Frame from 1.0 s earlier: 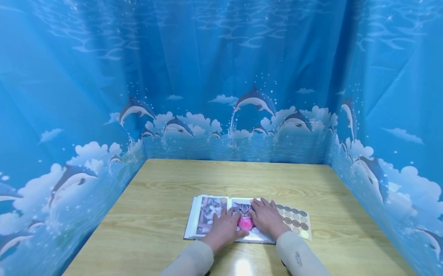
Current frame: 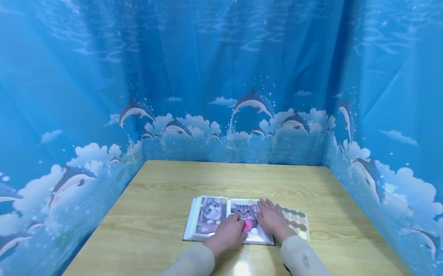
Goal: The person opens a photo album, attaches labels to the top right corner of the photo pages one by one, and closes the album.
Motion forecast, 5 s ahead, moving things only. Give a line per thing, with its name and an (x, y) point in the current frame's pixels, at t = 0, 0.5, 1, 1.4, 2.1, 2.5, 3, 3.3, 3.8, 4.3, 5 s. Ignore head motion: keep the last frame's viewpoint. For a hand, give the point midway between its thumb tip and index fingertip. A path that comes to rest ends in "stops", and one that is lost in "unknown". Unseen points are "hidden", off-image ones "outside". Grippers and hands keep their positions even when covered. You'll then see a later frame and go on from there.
photo album page with cat pictures: (245, 219) (245, 219) (245, 219) (245, 216) (243, 215) (243, 214) (242, 213) (241, 211) (241, 210) (236, 207) (221, 208)
left hand: (245, 230) (249, 237) (248, 238) (245, 237) (244, 234) (249, 233) (247, 228) (246, 223) (239, 224) (232, 221) (213, 214)

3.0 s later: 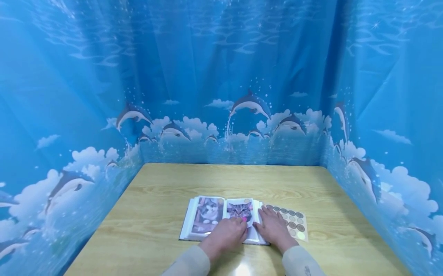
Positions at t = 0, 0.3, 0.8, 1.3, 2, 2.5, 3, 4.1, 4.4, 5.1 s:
photo album page with cat pictures: (239, 215) (239, 212) (239, 211) (234, 209) (219, 210) (211, 213) (209, 216) stops
left hand: (245, 229) (244, 225) (237, 225) (230, 222) (211, 216) (198, 221) (192, 227) (185, 219) (199, 212) (229, 208)

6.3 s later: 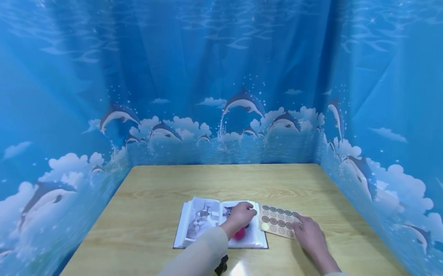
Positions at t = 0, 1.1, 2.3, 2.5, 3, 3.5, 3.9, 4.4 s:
sheet of round stickers: (281, 222) (283, 221) (277, 207) (274, 203) (266, 199) (263, 200) (264, 197) (263, 202)
round beige sticker: (273, 228) (273, 228) (269, 213) (265, 210) (257, 206) (254, 205) (256, 205) (257, 208)
left hand: (254, 211) (260, 219) (257, 204) (254, 201) (247, 200) (245, 202) (249, 207) (251, 209)
right hand: (296, 219) (301, 224) (297, 210) (293, 207) (286, 203) (284, 205) stops

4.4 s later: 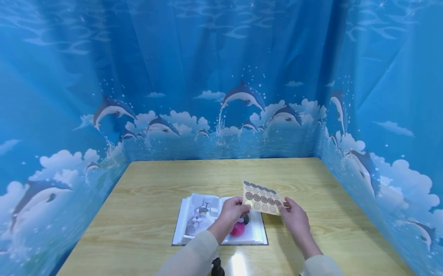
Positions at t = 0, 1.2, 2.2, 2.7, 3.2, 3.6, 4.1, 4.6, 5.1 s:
sheet of round stickers: (262, 199) (255, 199) (256, 201) (255, 202) (256, 201) (257, 202) (257, 203) (257, 205) (258, 209)
right hand: (283, 202) (253, 209) (254, 210) (252, 211) (252, 212) (254, 211) (256, 211) (258, 210) (267, 204)

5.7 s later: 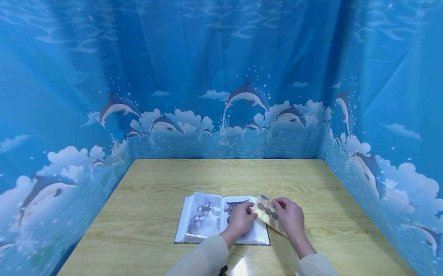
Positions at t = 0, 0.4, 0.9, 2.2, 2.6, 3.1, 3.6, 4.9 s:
sheet of round stickers: (271, 214) (284, 218) stops
round beige sticker: (270, 202) (269, 202) (263, 202) (241, 199) (234, 195) (226, 192) (220, 194) (214, 200)
left hand: (255, 211) (257, 214) (245, 211) (216, 220) stops
right hand: (273, 202) (272, 203) (266, 203) (242, 199) (234, 195) (226, 192) (221, 194) (214, 201)

